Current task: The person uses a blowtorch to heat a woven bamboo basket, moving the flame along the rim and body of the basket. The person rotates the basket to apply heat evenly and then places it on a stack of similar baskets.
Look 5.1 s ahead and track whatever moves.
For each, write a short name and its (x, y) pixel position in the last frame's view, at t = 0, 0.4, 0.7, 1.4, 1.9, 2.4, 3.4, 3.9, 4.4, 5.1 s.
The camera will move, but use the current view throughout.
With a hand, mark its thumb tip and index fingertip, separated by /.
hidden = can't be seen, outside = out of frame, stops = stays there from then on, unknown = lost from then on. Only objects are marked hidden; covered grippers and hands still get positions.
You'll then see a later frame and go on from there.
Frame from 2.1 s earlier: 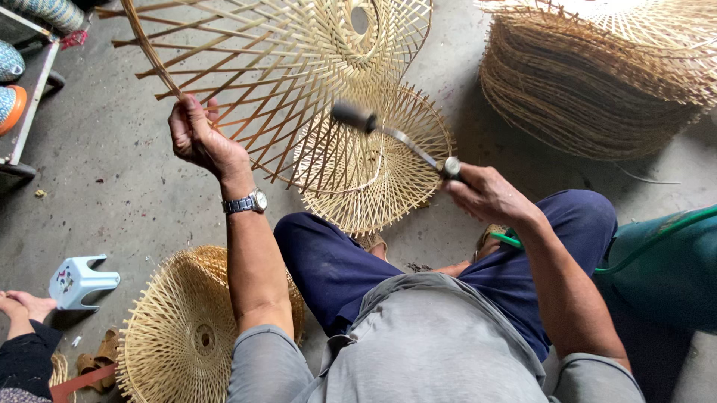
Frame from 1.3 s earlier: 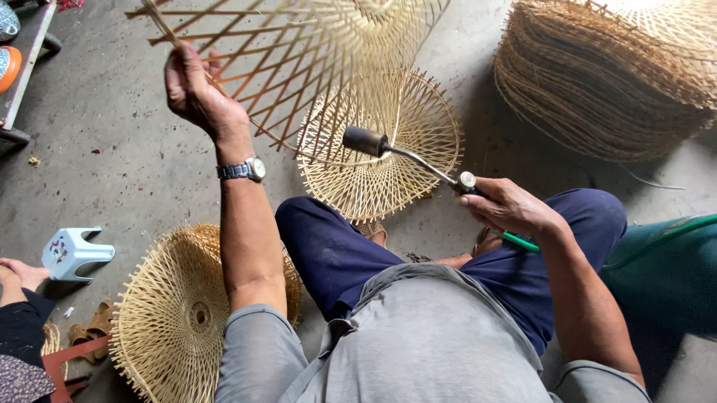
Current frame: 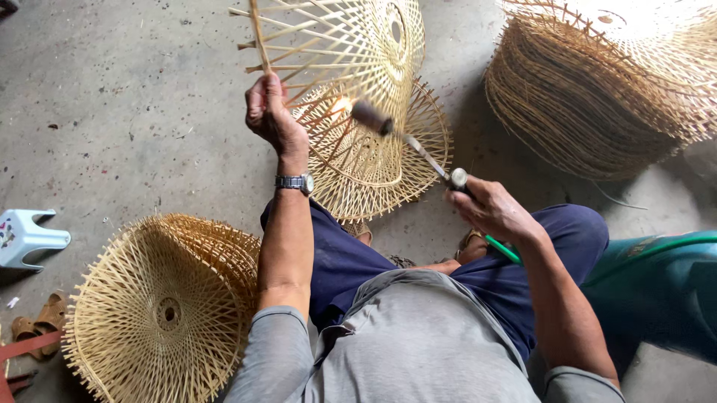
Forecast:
round woven bamboo basket frame: (353, 62) (350, 64) (351, 67) (362, 82) (361, 69) (374, 75) (372, 71) (362, 69) (355, 68) (385, 89)
gas blowtorch with green hose: (420, 150) (414, 135) (417, 130) (449, 144) (422, 138) (461, 141) (460, 140) (469, 129) (432, 128) (526, 10)
left hand: (270, 78)/(274, 79) (284, 90)/(287, 92) (291, 98)/(294, 99) (297, 102)/(286, 103) (279, 76)/(261, 75) (267, 54)/(245, 50) (255, 40)/(230, 37) (235, 42)/(210, 40) (237, 44)/(209, 40) (306, 43)/(280, 30)
right hand: (451, 195)/(458, 204) (446, 175)/(452, 187) (439, 170)/(447, 183) (459, 189)/(463, 201) (446, 182)/(447, 194) (469, 186)/(475, 204) (470, 189)/(472, 205) (476, 175)/(476, 191) (460, 174)/(465, 188) (510, 111)/(511, 105)

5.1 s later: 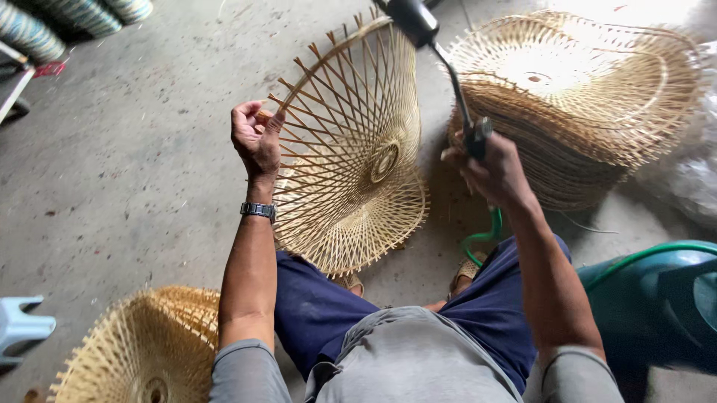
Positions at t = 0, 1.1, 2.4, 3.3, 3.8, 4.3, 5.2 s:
round woven bamboo basket frame: (353, 143) (365, 185) (337, 162) (353, 139) (364, 124) (348, 112) (351, 105)
gas blowtorch with green hose: (453, 76) (423, 100) (572, 138) (482, 142) (454, 100) (446, 113) (410, 104)
left hand: (282, 112)/(259, 104) (356, 163)/(361, 160) (299, 86)/(302, 92) unknown
right hand: (456, 152)/(457, 148) (430, 163)/(437, 147) (533, 185)/(536, 181) (473, 188)/(477, 183) (451, 155)/(453, 157) (453, 162)/(447, 162) (426, 155)/(428, 153)

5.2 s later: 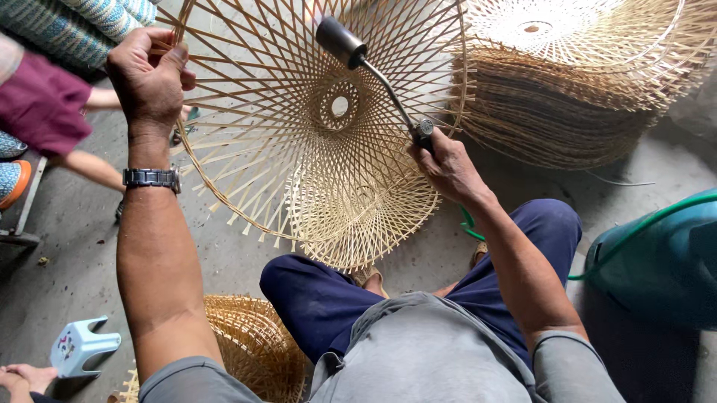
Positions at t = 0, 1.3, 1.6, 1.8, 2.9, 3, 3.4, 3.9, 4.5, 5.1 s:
round woven bamboo basket frame: (330, 106) (336, 100) (328, 102) (317, 92) (286, 76) (279, 72) (264, 60) (277, 62) (281, 56) (283, 54)
gas blowtorch with green hose: (392, 95) (371, 53) (466, 27) (496, 46) (490, 54) (489, 54) (481, 77) (445, 31) (423, 55) (450, 48)
left hand: (184, 42)/(180, 37) (191, 47)/(188, 48) (172, 53)/(170, 51) (148, 61)/(146, 59) (100, 78)/(99, 80) (94, 81)/(92, 81) (78, 90)/(76, 89) (92, 89)/(92, 89) (99, 90)/(95, 88) (103, 98)/(101, 97)
right hand: (416, 148)/(419, 145) (407, 121)/(412, 114) (460, 90)/(460, 91) (487, 97)/(493, 107) (481, 102)/(490, 112) (483, 107)/(491, 116) (477, 128)/(485, 140) (450, 86)/(457, 90) (442, 112)/(447, 113) (452, 104)/(458, 111)

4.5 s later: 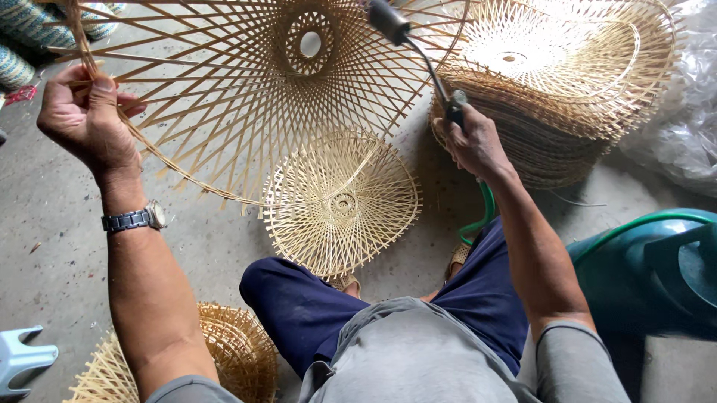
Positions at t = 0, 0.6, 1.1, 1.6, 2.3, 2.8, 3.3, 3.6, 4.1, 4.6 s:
round woven bamboo basket frame: (294, 56) (295, 55) (301, 57) (302, 56) (291, 57) (280, 60) (284, 66) (281, 79) (258, 84) (248, 92)
gas blowtorch with green hose: (430, 67) (455, 63) (482, 51) (408, 91) (401, 109) (389, 76) (376, 65) (363, 130) (360, 148) (377, 148)
left hand: (103, 72)/(98, 69) (106, 80)/(104, 79) (120, 87)/(117, 88) (131, 96)/(126, 96) (131, 125)/(128, 123) (144, 155)/(143, 153) (154, 176)/(152, 173) (162, 192)/(160, 189) (158, 215)/(155, 212) (145, 224)/(144, 223)
right hand: (445, 122)/(448, 123) (454, 115)/(458, 122) (469, 102)/(470, 108) (418, 139)/(418, 144) (413, 161)/(416, 165) (394, 132)/(398, 142) (397, 127)/(391, 130) (395, 177)/(394, 179) (395, 192)/(394, 195) (408, 181)/(404, 179)

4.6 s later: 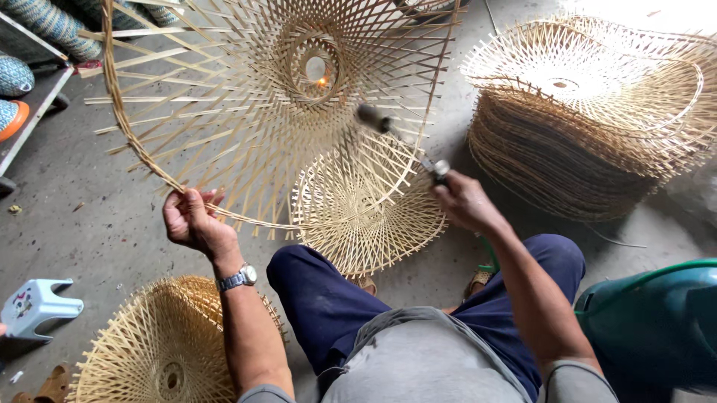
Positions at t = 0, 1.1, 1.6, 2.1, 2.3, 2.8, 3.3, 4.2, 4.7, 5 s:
round woven bamboo basket frame: (297, 78) (265, 80) (268, 80) (277, 83) (289, 97) (317, 98) (318, 98) (338, 99) (326, 70) (300, 54)
gas blowtorch with green hose: (411, 146) (452, 150) (437, 144) (423, 129) (406, 169) (416, 145) (445, 118) (398, 153) (367, 136) (351, 173)
left hand: (188, 189)/(186, 188) (156, 183)/(154, 182) (163, 177)/(163, 176) (177, 187)/(175, 185) (190, 196)/(184, 195) (212, 199)/(209, 192) (208, 198)/(204, 191) (231, 194)/(228, 187) (229, 179)/(227, 173) (210, 179)/(208, 174)
right hand: (437, 180)/(433, 178) (468, 189)/(485, 200) (451, 180)/(464, 193) (435, 174)/(440, 187) (427, 201)/(445, 221) (429, 192)/(437, 200) (455, 170)/(460, 180) (431, 195)/(438, 207) (406, 191)/(406, 196) (391, 212)/(392, 217)

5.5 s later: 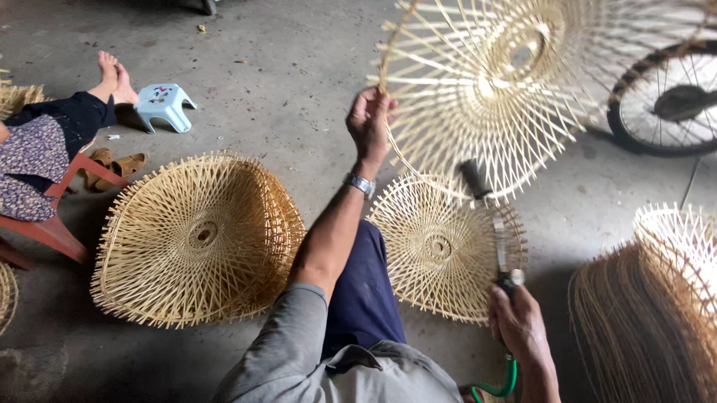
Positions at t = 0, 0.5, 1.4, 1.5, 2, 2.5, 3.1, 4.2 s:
round woven bamboo basket frame: (521, 65) (486, 100) (525, 117) (542, 123) (561, 140) (554, 154) (558, 177) (522, 247)
gas blowtorch with green hose: (499, 233) (522, 246) (573, 249) (542, 237) (530, 222) (510, 219) (537, 225) (680, 185)
left hand: (383, 92)/(383, 88) (382, 57)/(380, 51) (411, 66)/(409, 64) (424, 70)/(422, 65) (463, 87)/(462, 80) (468, 105)/(464, 98) (480, 104)/(475, 94) (515, 187)/(548, 140)
right hand: (492, 287)/(491, 298) (508, 295)/(506, 310) (548, 281)/(541, 294) (529, 284)/(523, 287) (520, 275)/(513, 282) (501, 265)/(497, 272) (524, 279)/(519, 289) (602, 237)/(664, 239)

